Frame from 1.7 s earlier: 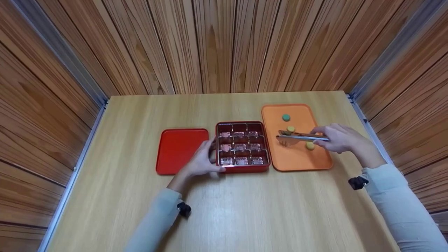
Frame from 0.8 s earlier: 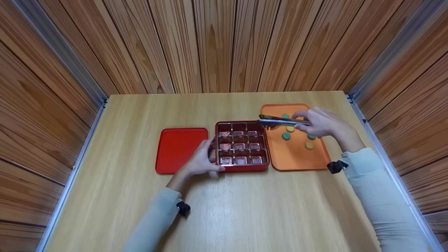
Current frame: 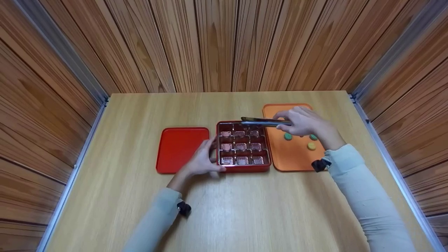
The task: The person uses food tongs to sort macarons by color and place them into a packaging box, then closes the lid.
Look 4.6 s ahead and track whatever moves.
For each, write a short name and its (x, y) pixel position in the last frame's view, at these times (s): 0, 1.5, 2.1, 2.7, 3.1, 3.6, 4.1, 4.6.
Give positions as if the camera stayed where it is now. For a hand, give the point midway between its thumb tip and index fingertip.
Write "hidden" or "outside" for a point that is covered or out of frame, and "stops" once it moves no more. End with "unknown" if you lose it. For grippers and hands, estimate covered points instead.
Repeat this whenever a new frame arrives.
metal food tongs: (266, 122) (266, 123) (290, 121) (307, 123) (309, 125) stops
right hand: (279, 125) (279, 126) (302, 125) (320, 128) (321, 130) (319, 133) stops

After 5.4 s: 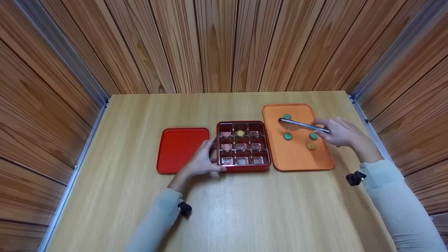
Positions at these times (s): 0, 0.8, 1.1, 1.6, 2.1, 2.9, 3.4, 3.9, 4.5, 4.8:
metal food tongs: (304, 125) (284, 128) (276, 130) (264, 135) (259, 139) (264, 137) (283, 135) (299, 136) (320, 142) (327, 144)
yellow macaron: (287, 125) hidden hidden hidden hidden (240, 146) stops
right hand: (315, 132) (297, 132) (290, 134) (278, 138) (274, 141) (279, 139) (297, 140) (312, 142) (333, 148) (339, 151)

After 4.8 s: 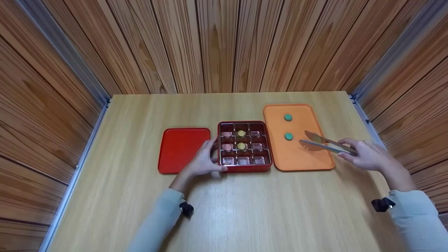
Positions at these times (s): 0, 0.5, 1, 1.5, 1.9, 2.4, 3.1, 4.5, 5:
metal food tongs: (328, 144) (331, 145) (332, 146) (331, 145) (324, 140) (309, 137) (287, 140) (262, 152) (262, 150)
yellow macaron: (312, 146) (312, 146) (313, 145) (312, 142) hidden hidden hidden hidden (244, 161)
right hand: (340, 151) (342, 153) (342, 154) (342, 152) (336, 148) (322, 143) (302, 146) (277, 154) (278, 152)

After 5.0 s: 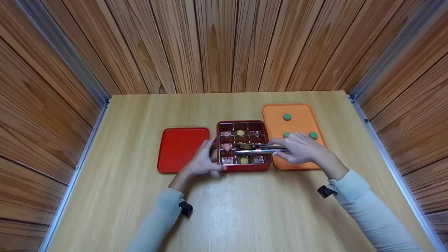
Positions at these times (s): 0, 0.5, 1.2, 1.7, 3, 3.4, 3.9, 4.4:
metal food tongs: (260, 149) (270, 133) (289, 123) (299, 129) (304, 135) (303, 131) (293, 124) (280, 122)
right hand: (277, 151) (283, 139) (302, 129) (312, 135) (316, 142) (315, 139) (306, 132) (293, 128)

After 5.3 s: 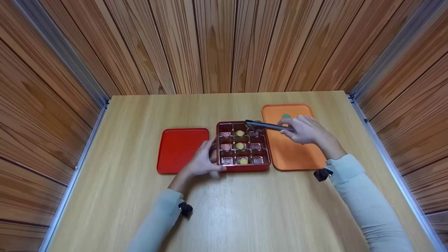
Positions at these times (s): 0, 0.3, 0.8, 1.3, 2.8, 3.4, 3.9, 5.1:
metal food tongs: (270, 126) (269, 125) (273, 120) (283, 115) (299, 117) (299, 117) (298, 118) (294, 117)
right hand: (283, 131) (282, 130) (286, 125) (295, 119) (310, 122) (310, 123) (309, 125) (306, 124)

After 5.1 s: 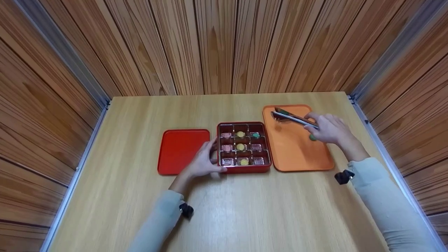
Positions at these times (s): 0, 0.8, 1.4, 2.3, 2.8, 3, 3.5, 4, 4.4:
metal food tongs: (295, 118) (283, 130) (277, 139) (276, 140) (287, 136) (294, 135) (310, 133) (321, 132) (325, 134)
green macaron: (281, 113) (266, 126) (260, 136) (255, 147) stops
right hand: (307, 125) (297, 135) (291, 144) (290, 144) (300, 141) (308, 140) (322, 140) (333, 140) (336, 142)

